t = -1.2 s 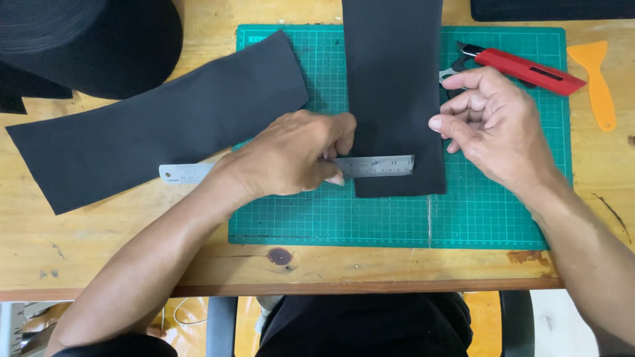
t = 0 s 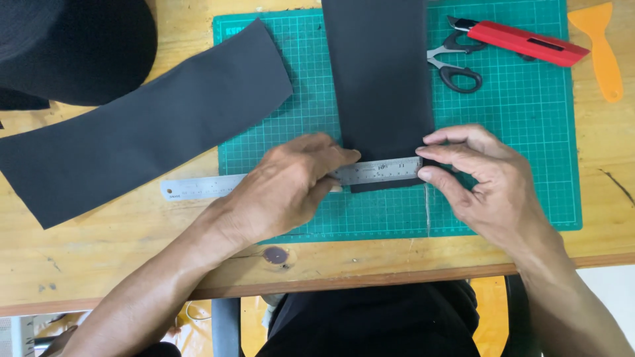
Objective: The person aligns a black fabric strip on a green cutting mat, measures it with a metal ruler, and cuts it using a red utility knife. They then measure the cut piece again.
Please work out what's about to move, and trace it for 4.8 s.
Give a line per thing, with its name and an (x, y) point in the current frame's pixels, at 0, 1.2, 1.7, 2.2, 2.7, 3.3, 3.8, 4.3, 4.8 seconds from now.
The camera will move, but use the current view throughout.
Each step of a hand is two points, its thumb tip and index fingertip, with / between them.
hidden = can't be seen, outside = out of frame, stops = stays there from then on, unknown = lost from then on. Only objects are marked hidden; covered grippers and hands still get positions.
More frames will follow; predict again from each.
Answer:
metal ruler: (292, 179) (301, 183) (299, 182) (297, 183) (298, 186) (292, 183) (276, 178) (274, 181) (276, 186)
black fabric strip: (382, 89) (382, 89) (382, 89) (382, 89) (382, 89) (374, 87) (343, 86) (344, 96) (344, 96)
left hand: (333, 183)/(357, 155) (333, 186)/(361, 167) (330, 182)/(359, 169) (333, 185)/(359, 168) (332, 186)/(359, 167) (327, 184)/(351, 164) (313, 178)/(338, 156) (307, 180)/(328, 165) (307, 187)/(329, 169)
right hand: (421, 171)/(417, 147) (425, 176)/(424, 158) (424, 176)/(423, 156) (430, 169)/(423, 156) (428, 167)/(422, 151) (432, 150)/(433, 135) (402, 160)/(396, 129) (399, 162)/(397, 139) (398, 165)/(396, 143)

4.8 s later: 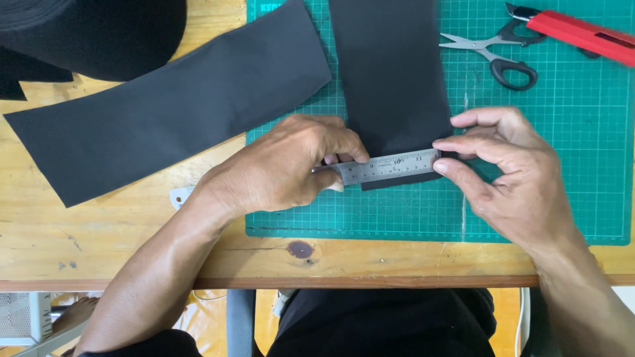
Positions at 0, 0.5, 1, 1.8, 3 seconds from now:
left hand: (338, 182)/(364, 165) (343, 191)/(367, 168) stops

